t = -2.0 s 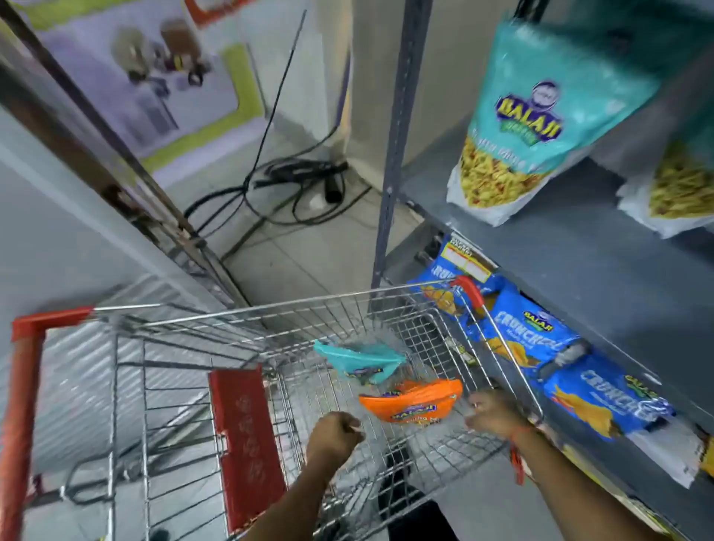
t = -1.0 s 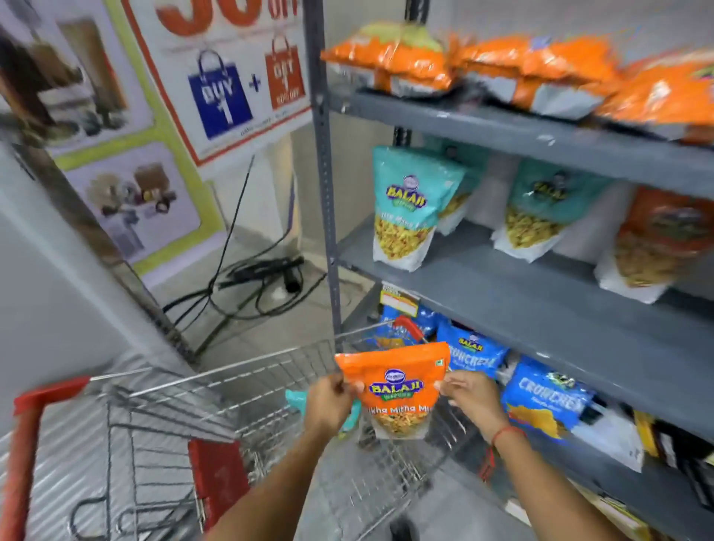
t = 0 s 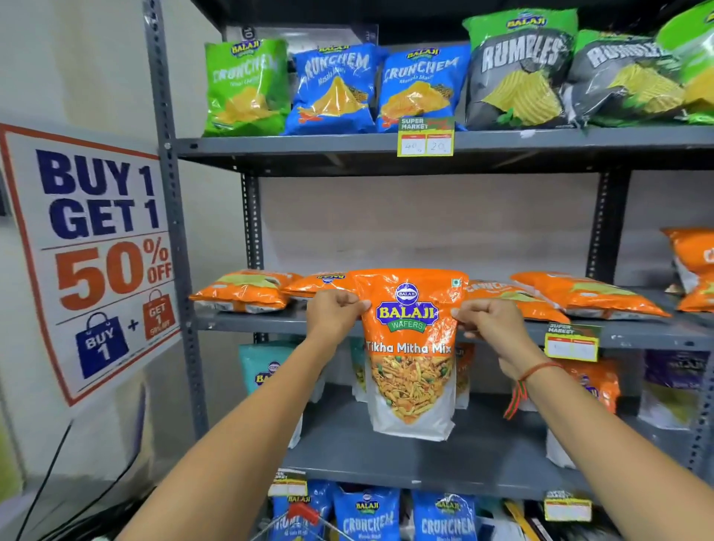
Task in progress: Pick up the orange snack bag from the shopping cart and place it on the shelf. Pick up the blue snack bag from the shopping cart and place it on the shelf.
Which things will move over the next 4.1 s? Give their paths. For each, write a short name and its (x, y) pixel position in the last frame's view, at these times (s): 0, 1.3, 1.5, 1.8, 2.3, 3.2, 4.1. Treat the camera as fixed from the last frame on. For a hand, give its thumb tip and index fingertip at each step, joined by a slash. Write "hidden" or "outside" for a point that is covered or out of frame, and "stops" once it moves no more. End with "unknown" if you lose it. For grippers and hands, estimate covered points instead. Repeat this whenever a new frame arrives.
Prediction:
orange Balaji snack pouch: (408, 351) (464, 405) stops
teal Balaji snack pouch: outside outside outside outside outside outside (354, 384)
left hand: (369, 298)/(362, 307) (441, 379)/(442, 385) (441, 378)/(441, 383) (413, 381)/(410, 382) (238, 503)/(232, 510) outside (308, 346)/(308, 343)
right hand: (451, 310)/(453, 306) (492, 381)/(493, 383) (490, 382)/(494, 382) (472, 365)/(490, 366) (320, 492)/(322, 485) outside (390, 347)/(394, 354)

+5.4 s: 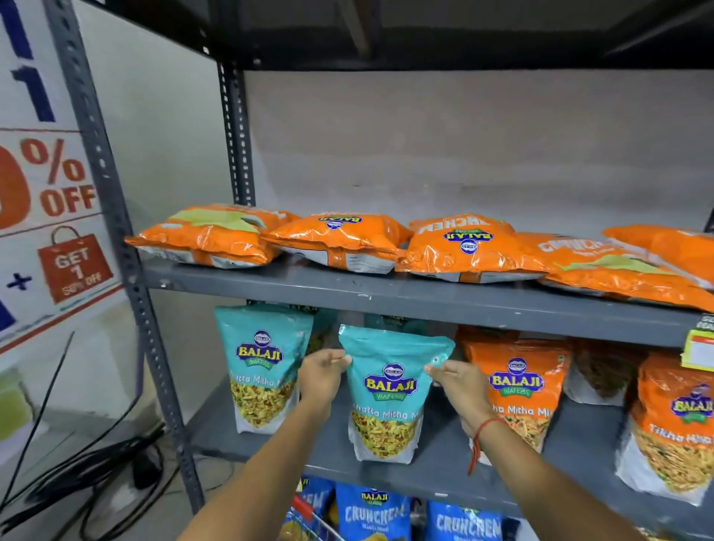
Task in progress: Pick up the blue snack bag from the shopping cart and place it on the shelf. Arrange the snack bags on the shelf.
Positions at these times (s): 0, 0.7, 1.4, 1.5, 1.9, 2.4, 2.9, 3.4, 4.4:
orange Balaji snack pouch: (676, 429) (676, 429) (676, 429) (676, 429) (676, 429) (676, 429) (676, 429) (694, 428) (696, 430)
left hand: (350, 359)/(351, 358) (385, 444)/(360, 420) (389, 438)/(378, 428) (420, 447)/(412, 433) (489, 470)/(469, 443) (488, 449)/(476, 431) (575, 469)/(569, 457) (658, 487)/(614, 447) (453, 505)/(433, 476)
right hand: (424, 367)/(425, 373) (400, 461)/(405, 431) (414, 450)/(437, 408) (446, 448)/(468, 414) (541, 463)/(553, 440) (519, 455)/(524, 428) (615, 475)/(626, 452) (681, 492)/(692, 460) (501, 504)/(543, 487)

